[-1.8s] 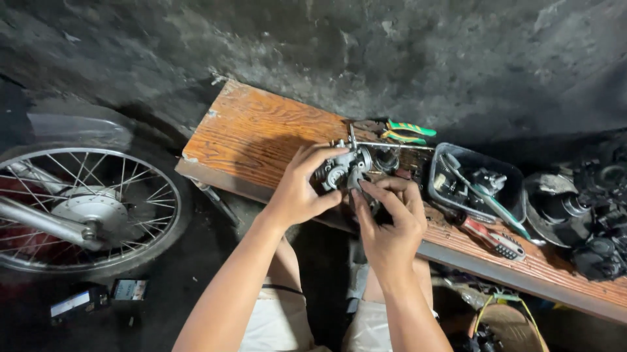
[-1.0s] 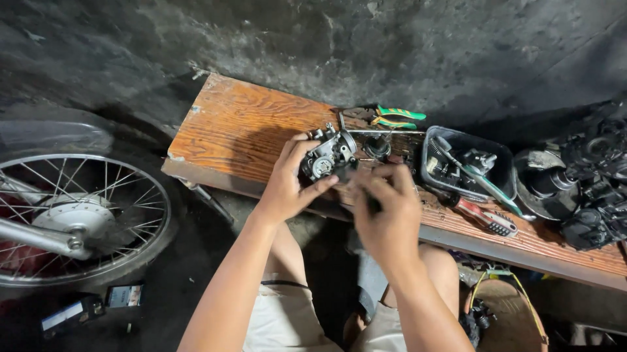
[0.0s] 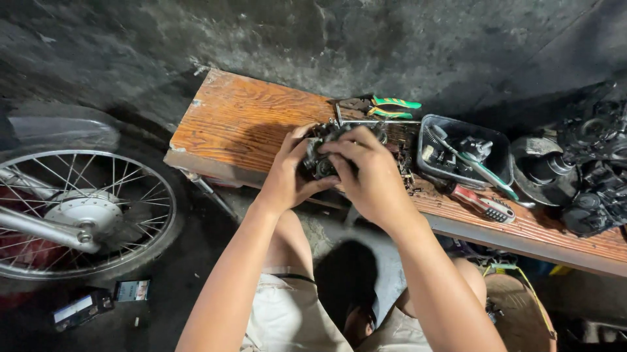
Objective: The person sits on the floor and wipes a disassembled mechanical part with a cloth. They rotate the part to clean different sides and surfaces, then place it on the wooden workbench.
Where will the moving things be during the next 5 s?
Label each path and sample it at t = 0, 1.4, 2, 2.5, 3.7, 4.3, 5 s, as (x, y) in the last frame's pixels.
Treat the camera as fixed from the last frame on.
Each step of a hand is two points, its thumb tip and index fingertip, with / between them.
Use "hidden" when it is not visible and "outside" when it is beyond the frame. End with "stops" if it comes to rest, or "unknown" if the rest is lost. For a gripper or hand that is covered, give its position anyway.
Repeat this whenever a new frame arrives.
grey cleaning cloth: (328, 156) (333, 155) (334, 192) (328, 190) (324, 196) (323, 201) (333, 200)
left hand: (340, 179)/(325, 143) (338, 181)/(320, 137) (335, 177)/(313, 140) (328, 186)/(314, 146) (323, 160)/(310, 150) stops
right hand: (333, 157)/(321, 149) (340, 177)/(336, 160) (327, 192)/(320, 196) (327, 176)/(315, 161) (336, 178)/(326, 151) (334, 178)/(326, 168) (339, 180)/(335, 177)

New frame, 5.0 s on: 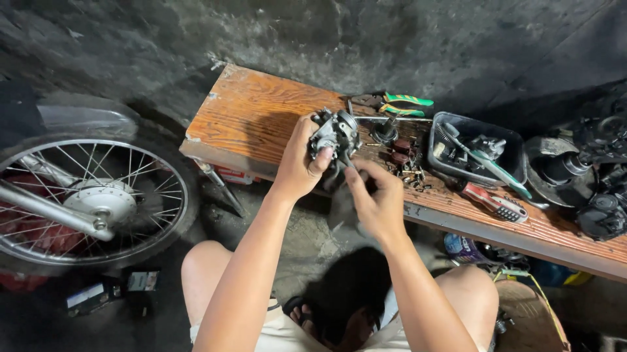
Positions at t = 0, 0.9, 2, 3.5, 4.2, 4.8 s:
silver metal carburetor body: (335, 135) (334, 138) (327, 139) (338, 145) (387, 160) (391, 163)
grey cleaning cloth: (343, 191) (333, 192) (339, 194) (377, 218) (412, 242) (412, 221)
left hand: (332, 148)/(319, 139) (332, 147)/(320, 140) (337, 145)/(322, 119) (354, 163)/(332, 119) (394, 170)/(377, 137) (401, 178)/(379, 142)
right hand: (350, 171)/(346, 168) (349, 157)/(349, 177) (352, 171)/(353, 177) (377, 188)/(381, 193) (413, 205)/(415, 208) (398, 197)/(401, 194)

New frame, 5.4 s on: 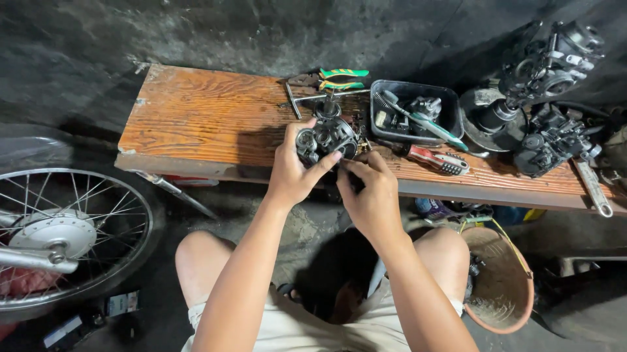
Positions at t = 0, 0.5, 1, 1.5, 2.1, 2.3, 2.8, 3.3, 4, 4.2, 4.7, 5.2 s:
silver metal carburetor body: (326, 141) (325, 139) (326, 141) (326, 141) (325, 142) (326, 141) (327, 141) (327, 142) (315, 149) (318, 163) (327, 173) (334, 174)
grey cleaning cloth: (353, 181) (347, 182) (344, 206) (339, 184) (336, 200) (331, 189) (337, 194) (334, 192) (354, 178) (355, 167) (369, 192) (361, 211)
left hand: (338, 155)/(314, 123) (337, 153)/(314, 123) (334, 151)/(314, 124) (336, 151)/(314, 122) (334, 153)/(313, 124) (335, 152)/(313, 123) (336, 153)/(315, 126) (337, 151)/(314, 125) (278, 140)/(300, 132) (282, 160)/(320, 150) (293, 167)/(324, 163) (306, 165)/(338, 164)
right hand: (345, 170)/(340, 164) (365, 159)/(366, 152) (364, 173)/(366, 174) (343, 164)/(343, 164) (346, 163)/(345, 157) (346, 161)/(341, 156) (342, 189)/(340, 155) (346, 178)/(340, 152) (384, 166)/(383, 155) (332, 188)/(340, 173) (378, 177)/(379, 173) (356, 175)/(354, 162)

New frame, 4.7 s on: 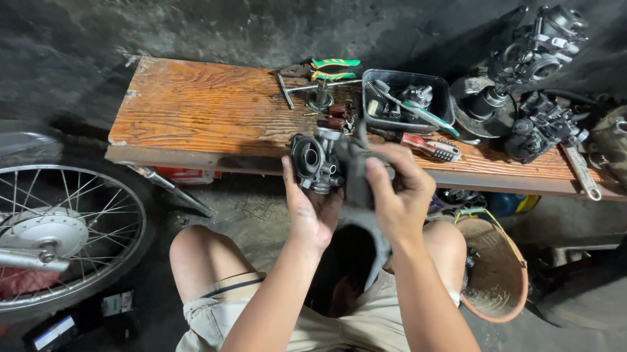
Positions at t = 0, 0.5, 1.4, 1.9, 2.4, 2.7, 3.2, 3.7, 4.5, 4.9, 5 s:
silver metal carburetor body: (319, 159) (327, 160) (328, 158) (324, 153) (326, 150) (326, 149) (321, 143) (325, 148) (329, 153) (320, 150) (318, 150)
grey cleaning cloth: (361, 174) (353, 192) (350, 182) (367, 177) (348, 184) (341, 179) (345, 190) (353, 158) (360, 170) (352, 180) (358, 179)
left hand: (285, 152)/(316, 150) (298, 151)/(331, 151) (294, 150)/(327, 142) (291, 156)/(323, 146) (292, 161)/(332, 143) (294, 156)/(342, 144) (287, 149)/(323, 137) (289, 142)/(321, 138) (297, 151)/(323, 145) (280, 145)/(320, 133) (280, 147)/(319, 135)
right hand: (369, 159)/(370, 156) (347, 157)/(345, 142) (354, 163)/(355, 157) (372, 168)/(373, 156) (337, 198)/(340, 185) (328, 192)/(323, 178) (359, 190)/(350, 197) (352, 168)/(351, 143) (362, 158)/(368, 149) (354, 186)/(365, 154) (362, 180)/(379, 158)

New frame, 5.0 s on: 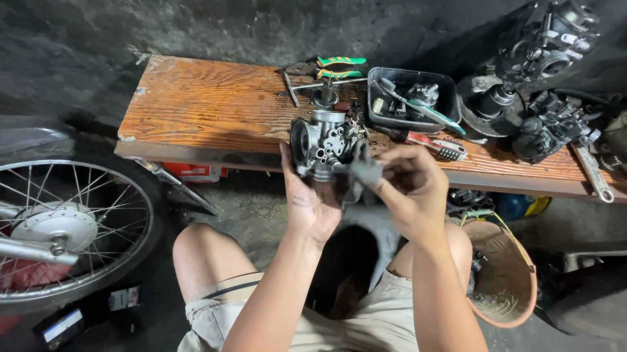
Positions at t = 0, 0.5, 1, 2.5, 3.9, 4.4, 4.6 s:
silver metal carburetor body: (323, 145) (328, 146) (339, 153) (323, 149) (317, 123) (310, 120) (321, 133)
grey cleaning cloth: (362, 173) (349, 155) (394, 159) (413, 179) (371, 167) (362, 182) (375, 159)
left hand: (285, 141)/(324, 130) (291, 140)/(331, 135) (302, 140)/(326, 141) (285, 136)/(326, 138) (271, 125)/(319, 91) (271, 126)/(317, 90) (281, 136)/(329, 104)
right hand: (367, 175)/(384, 152) (367, 172)/(363, 168) (402, 154)/(414, 136) (469, 161)/(451, 150) (367, 182)/(369, 181) (369, 184)/(371, 183) (384, 168)/(388, 162)

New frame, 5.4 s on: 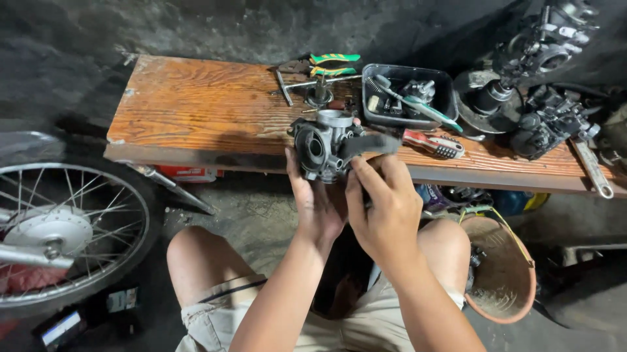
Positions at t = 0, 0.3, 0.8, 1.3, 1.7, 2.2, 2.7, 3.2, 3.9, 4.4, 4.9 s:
silver metal carburetor body: (328, 145) (334, 145) (326, 148) (369, 166) (394, 166) (374, 162) (365, 165) (368, 162) (378, 159) (384, 154) (385, 150)
grey cleaning cloth: (366, 148) (378, 145) (387, 158) (301, 177) (333, 175) (340, 176) (343, 171) (350, 171) (356, 173) (347, 154) (351, 156)
left hand: (289, 142)/(334, 126) (297, 143)/(341, 126) (287, 143)/(321, 126) (398, 196)/(356, 149) (345, 204)/(338, 160) (349, 188)/(348, 166) (361, 188)/(348, 135) (369, 179)/(353, 131) (374, 207)/(367, 138) (358, 153)/(349, 138) (356, 152)/(352, 147)
right hand: (359, 172)/(355, 162) (372, 166)/(365, 161) (389, 164)/(389, 157) (396, 174)/(372, 147) (456, 183)/(389, 150) (403, 179)/(377, 148) (394, 173)/(386, 132) (393, 175)/(402, 137) (388, 179)/(392, 123) (365, 186)/(402, 119) (357, 165)/(381, 119)

